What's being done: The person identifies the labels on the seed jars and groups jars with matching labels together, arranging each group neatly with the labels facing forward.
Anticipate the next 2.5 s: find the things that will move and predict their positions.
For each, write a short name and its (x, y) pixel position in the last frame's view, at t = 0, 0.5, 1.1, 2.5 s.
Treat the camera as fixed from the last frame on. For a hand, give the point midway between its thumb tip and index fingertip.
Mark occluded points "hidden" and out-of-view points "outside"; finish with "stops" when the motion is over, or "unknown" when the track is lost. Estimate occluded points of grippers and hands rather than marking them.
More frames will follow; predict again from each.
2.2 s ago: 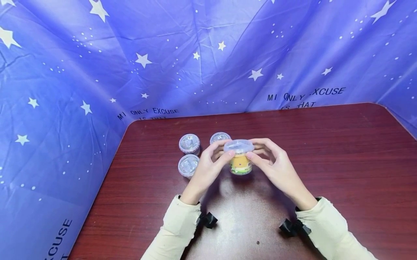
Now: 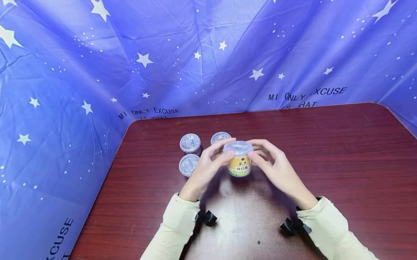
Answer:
clear seed jar with yellow label: (238, 159) (240, 159) (235, 156) (226, 164)
left hand: (237, 147) (237, 147) (230, 146) (225, 161)
right hand: (251, 150) (251, 150) (245, 147) (233, 163)

